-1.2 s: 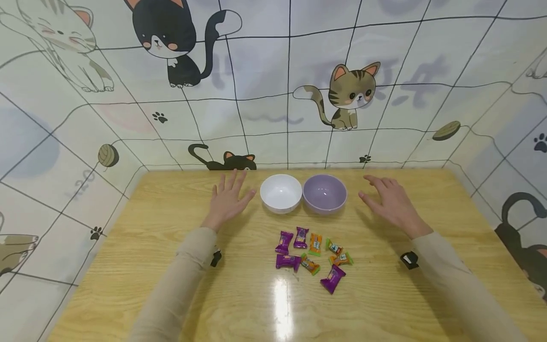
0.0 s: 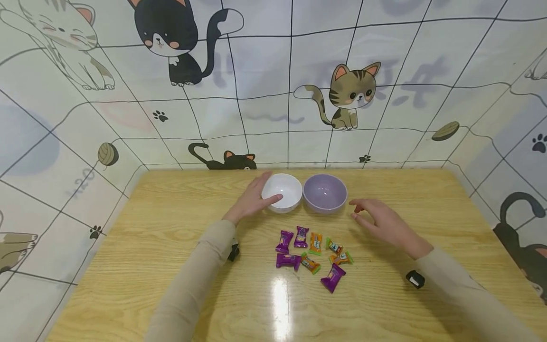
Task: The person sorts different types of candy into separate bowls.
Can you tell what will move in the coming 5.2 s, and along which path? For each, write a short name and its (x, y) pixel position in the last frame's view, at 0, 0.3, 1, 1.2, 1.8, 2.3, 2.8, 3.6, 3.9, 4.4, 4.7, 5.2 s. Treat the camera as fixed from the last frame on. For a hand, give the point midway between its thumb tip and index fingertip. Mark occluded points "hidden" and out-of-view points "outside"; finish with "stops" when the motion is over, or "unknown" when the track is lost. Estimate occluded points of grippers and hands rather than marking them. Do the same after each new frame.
green and orange wrapped candy: (334, 246) (334, 246) (333, 246) (333, 246) (337, 242) (338, 231) (337, 223) (325, 208) (319, 205) (309, 198) (304, 196) (295, 193)
right hand: (355, 210) (348, 220) (336, 248) (336, 249) (340, 245) (342, 235) (340, 225) (329, 212) (323, 207) (312, 201) (309, 199) (300, 196)

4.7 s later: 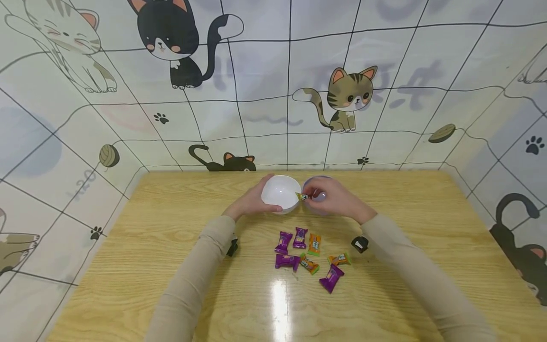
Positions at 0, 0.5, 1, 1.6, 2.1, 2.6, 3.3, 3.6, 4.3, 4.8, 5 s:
green and orange wrapped candy: (303, 197) (294, 194) (289, 191) (286, 202) stops
right hand: (307, 200) (299, 197) (293, 193) (286, 194) (297, 198) (305, 211) (321, 230) (328, 237) (340, 250) (341, 261) (341, 258)

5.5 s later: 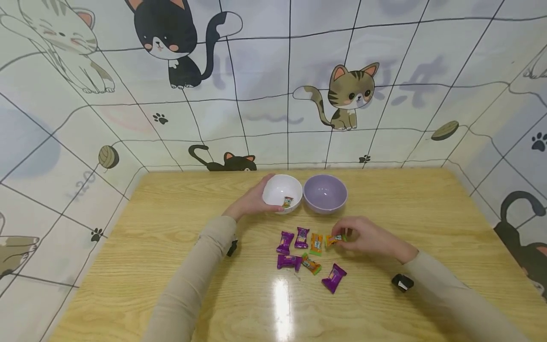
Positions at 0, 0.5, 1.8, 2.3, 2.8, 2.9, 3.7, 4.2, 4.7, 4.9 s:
orange wrapped candy with green end: (336, 238) (331, 227) (305, 205) (299, 196) (285, 194) (275, 200) stops
right hand: (338, 242) (334, 231) (308, 207) (302, 200) (287, 194) (287, 193) (299, 201) (304, 215) (312, 231) (314, 236)

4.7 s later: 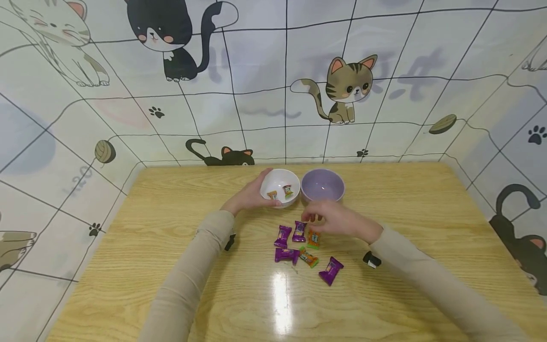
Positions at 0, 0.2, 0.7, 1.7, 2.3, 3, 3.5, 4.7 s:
orange wrapped candy with green end: (314, 238) (314, 238) (314, 238) (316, 239) (316, 234) (314, 225) (309, 217) (292, 192)
right hand: (309, 225) (311, 230) (317, 238) (318, 241) (317, 236) (313, 227) (309, 219) (291, 193)

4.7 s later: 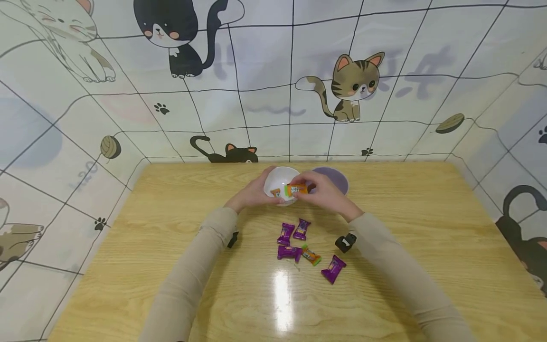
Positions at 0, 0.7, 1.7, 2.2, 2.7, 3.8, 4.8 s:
green and orange wrapped candy: (311, 256) (311, 256) (311, 256) (311, 256) (311, 256) (309, 251) (318, 231)
right hand: (295, 191) (288, 184) (302, 198) (305, 210) (307, 222) (308, 253) (318, 235)

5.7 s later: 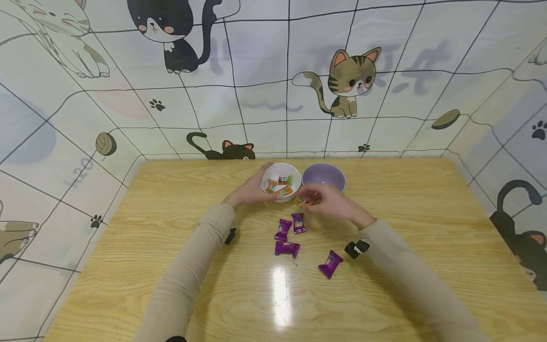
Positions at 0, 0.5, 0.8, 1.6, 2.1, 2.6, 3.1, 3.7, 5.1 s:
green and orange wrapped candy: (303, 200) (293, 180) (284, 186) stops
right hand: (304, 203) (294, 180) (294, 179) (311, 205) (316, 224) (322, 238) (326, 252) (330, 264) (327, 258)

